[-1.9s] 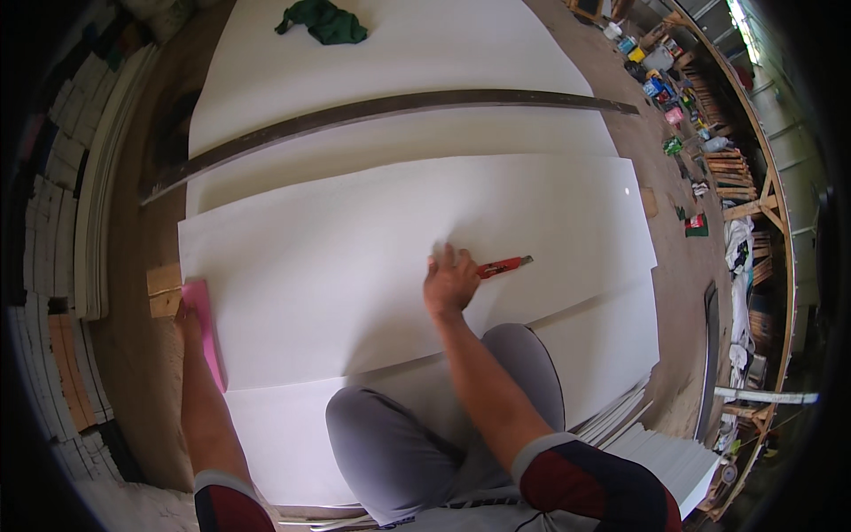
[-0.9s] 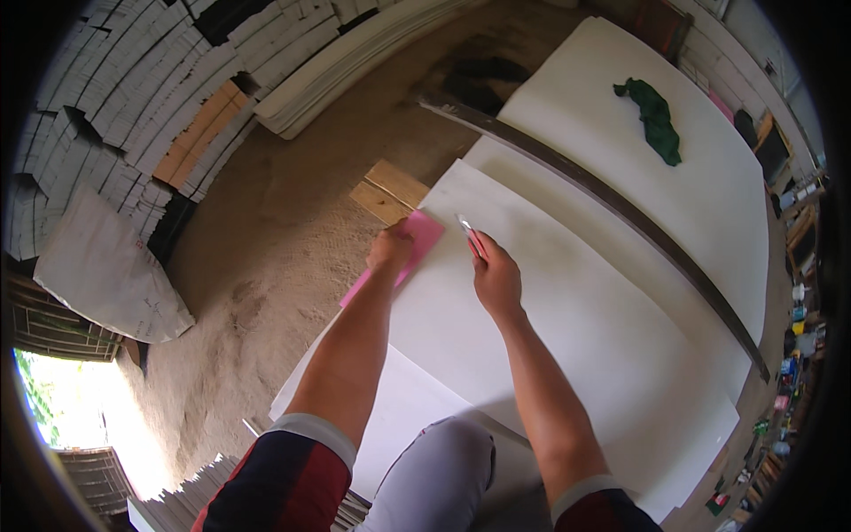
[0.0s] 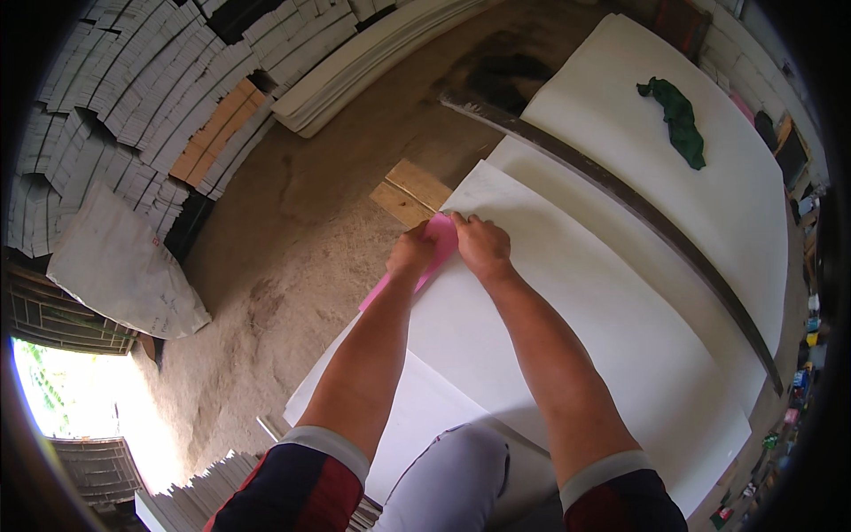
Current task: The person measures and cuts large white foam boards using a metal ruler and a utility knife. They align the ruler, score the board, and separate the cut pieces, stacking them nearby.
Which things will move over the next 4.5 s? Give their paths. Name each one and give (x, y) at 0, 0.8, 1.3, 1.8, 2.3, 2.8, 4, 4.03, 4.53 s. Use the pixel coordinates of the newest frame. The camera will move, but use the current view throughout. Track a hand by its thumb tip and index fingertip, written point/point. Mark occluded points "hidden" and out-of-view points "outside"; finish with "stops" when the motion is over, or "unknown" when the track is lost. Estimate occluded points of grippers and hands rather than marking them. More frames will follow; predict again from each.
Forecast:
red utility knife: (456, 218) (653, 444) (660, 475) (641, 491) (670, 515) (662, 511) (666, 504) stops
pink foam strip: (428, 266) (529, 360) (665, 438) (670, 444) (689, 480) (682, 483) (687, 473) stops
left hand: (436, 237)/(426, 219) (566, 376)/(563, 327) (697, 429)/(689, 400) (692, 435)/(688, 418) (665, 465)/(681, 448) (690, 483)/(700, 480) (691, 473)/(695, 468) stops
right hand: (469, 233)/(459, 216) (643, 438)/(653, 434) (652, 460)/(653, 456) (640, 477)/(637, 477) (674, 508)/(665, 516) (664, 504)/(657, 513) stops

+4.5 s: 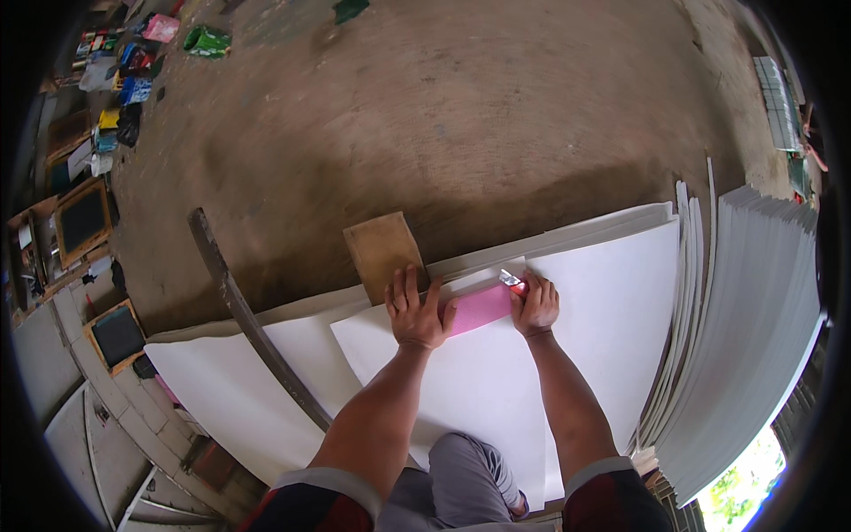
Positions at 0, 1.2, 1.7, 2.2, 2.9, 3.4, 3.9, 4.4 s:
red utility knife: (517, 286) (498, 281) (512, 271) (495, 272) (509, 277) (518, 268) (537, 258) (535, 254)
pink foam strip: (464, 313) (453, 309) (457, 299) (459, 293) (458, 292) (463, 284) (473, 262) (474, 256)
left hand: (454, 301)/(437, 279) (431, 290)/(413, 267) (454, 311)/(442, 264) (441, 306)/(431, 262) (456, 311)/(444, 269) (463, 308)/(451, 262) (471, 296)/(455, 253) (471, 294)/(454, 249)
right hand: (511, 290)/(528, 271) (498, 285)/(511, 276) (505, 273)/(520, 269) (492, 279)/(507, 273) (504, 281)/(516, 278) (513, 273)/(526, 272) (521, 262)/(539, 260) (520, 259)/(537, 258)

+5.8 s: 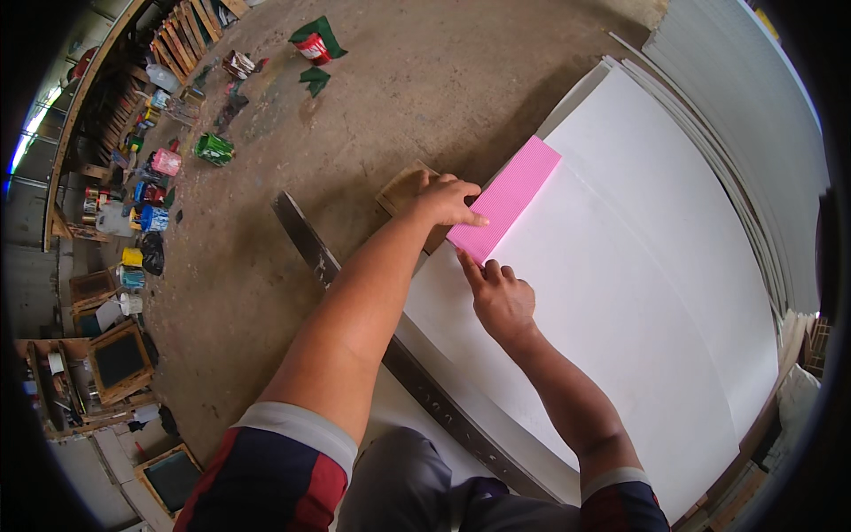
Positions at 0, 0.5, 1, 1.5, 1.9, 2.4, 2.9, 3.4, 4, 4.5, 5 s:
red utility knife: (473, 265) (497, 275) (565, 258) (654, 242) (618, 401) (613, 454) (619, 456) (619, 458) (574, 492) (564, 493) (614, 494)
pink foam strip: (505, 198) (507, 197) (542, 234) (671, 182) stops
long dark metal ruler: (455, 422) (455, 422) (455, 422) (455, 422) (455, 422) (455, 422) (455, 422) (455, 422) (534, 480) (535, 472) (591, 475)
left hand: (488, 228)/(474, 191) (485, 223)/(472, 186) (516, 295)/(503, 262) (519, 312)/(500, 252) (541, 351)/(540, 302) (511, 380)/(552, 357) (526, 383)/(564, 366) (532, 390)/(569, 371) (479, 441)/(507, 420) (473, 417)/(494, 408) (523, 426)/(556, 418)
right hand: (484, 282)/(465, 251) (500, 286)/(504, 263) (547, 266)/(552, 274) (638, 248)/(641, 247) (609, 409)/(624, 400) (612, 460)/(628, 452) (618, 465)/(635, 454) (619, 467)/(637, 456) (567, 496)/(579, 493) (557, 499)/(580, 489) (608, 499)/(629, 495)

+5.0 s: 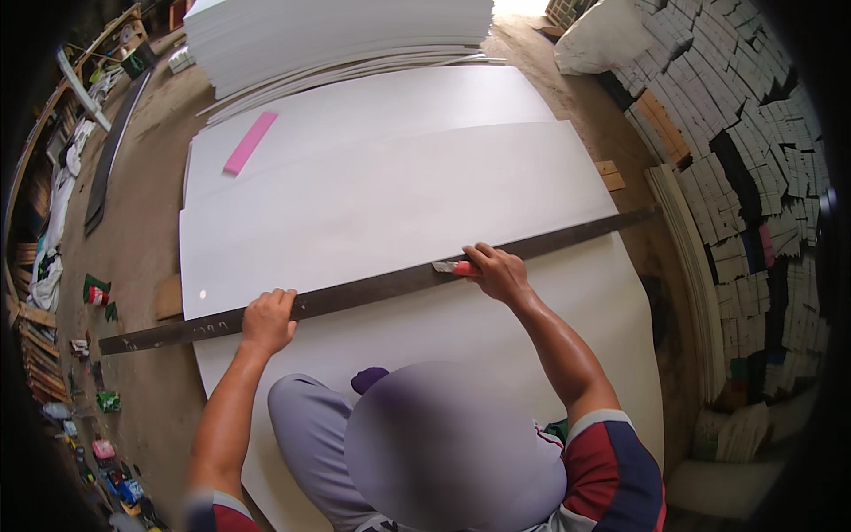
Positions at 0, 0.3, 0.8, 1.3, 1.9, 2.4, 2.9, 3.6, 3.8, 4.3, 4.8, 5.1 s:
red utility knife: (461, 269) (435, 226) (453, 229) (459, 230) (468, 233) (468, 242) (444, 239) (479, 236) (480, 239) (495, 229) (507, 222) (509, 226)
long dark metal ruler: (388, 286) (370, 250) (352, 265) (358, 275) (361, 286) (374, 304) (396, 289) (417, 308) (415, 317) (425, 326) (427, 319) (381, 340)
left hand: (295, 324)/(293, 295) (289, 291)/(286, 265) (314, 287)/(305, 255) (320, 289)/(306, 255) (321, 290)/(308, 257) (321, 300)/(311, 265) (303, 300)/(289, 260) (289, 312)/(276, 274) (292, 310)/(277, 273) (271, 270)/(255, 257) (280, 274)/(265, 253) (284, 274)/(268, 253)
right hand: (469, 276)/(468, 252) (446, 232)/(443, 210) (456, 238)/(454, 215) (466, 243)/(459, 217) (470, 241)/(466, 219) (475, 245)/(468, 229) (455, 248)/(450, 221) (487, 250)/(481, 222) (490, 250)/(482, 222) (486, 246)/(503, 217) (503, 224)/(515, 232) (505, 227)/(516, 234)

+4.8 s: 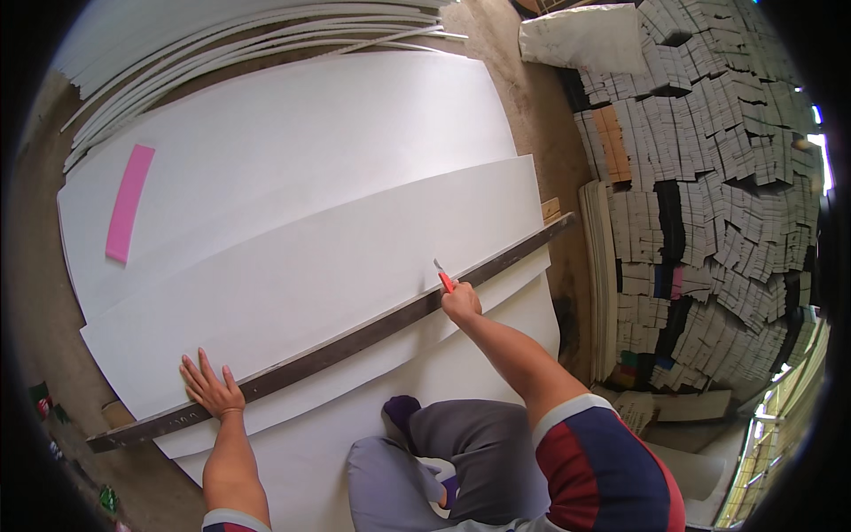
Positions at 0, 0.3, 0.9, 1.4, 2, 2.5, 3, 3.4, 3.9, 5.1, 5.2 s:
red utility knife: (447, 282) (447, 283) (400, 298) (269, 339) (274, 334) (252, 334) (159, 407) (158, 408) (208, 392) (428, 304) (422, 301)
long dark metal ruler: (355, 342) (314, 366) (314, 366) (314, 366) (290, 368) (276, 344) (221, 368) (221, 372) (281, 362) (343, 369) (336, 365)
left hand: (221, 368)/(197, 351) (225, 367)/(200, 349) (236, 368)/(206, 351) (250, 360)/(219, 344) (133, 438)/(147, 434) (129, 417)/(141, 429) (132, 420)/(144, 429) (132, 421)/(144, 430) (133, 423)/(148, 428) (116, 429)/(132, 436) (115, 435)/(129, 446)
right hand: (444, 288)/(453, 290) (444, 288)/(453, 289) (394, 301)/(399, 284) (277, 345)/(272, 325) (282, 337)/(278, 321) (261, 343)/(251, 330) (172, 411)/(165, 399) (173, 411)/(170, 405) (224, 396)/(224, 390) (445, 300)/(444, 298) (440, 298)/(438, 296)

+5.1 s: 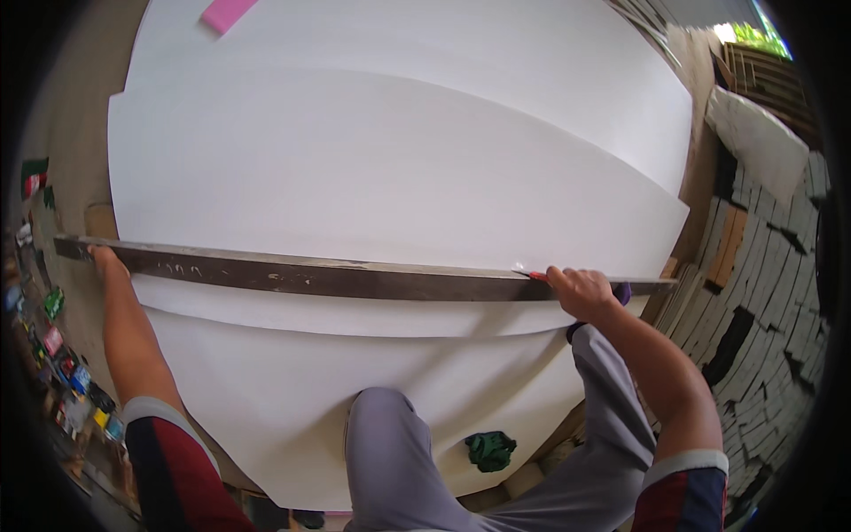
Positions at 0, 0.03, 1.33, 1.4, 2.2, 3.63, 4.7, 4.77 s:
red utility knife: (539, 275) (533, 268) (498, 270) (503, 272) (589, 272) (667, 257) (498, 263) (500, 266)
long dark metal ruler: (372, 283) (367, 277) (353, 290) stops
left hand: (89, 238)/(104, 252) (83, 244)/(96, 261) (400, 233)/(383, 197) (400, 238)/(383, 201) (376, 234)/(363, 196) (383, 229)/(367, 191) (424, 243)/(404, 203) (426, 247)/(405, 207)
right hand: (557, 282)/(559, 279) (554, 276)/(554, 274) (522, 282)/(520, 277) (525, 282)/(524, 278) (607, 279)/(605, 275) (666, 262)/(669, 263) (507, 263)/(510, 256) (507, 266)/(510, 259)

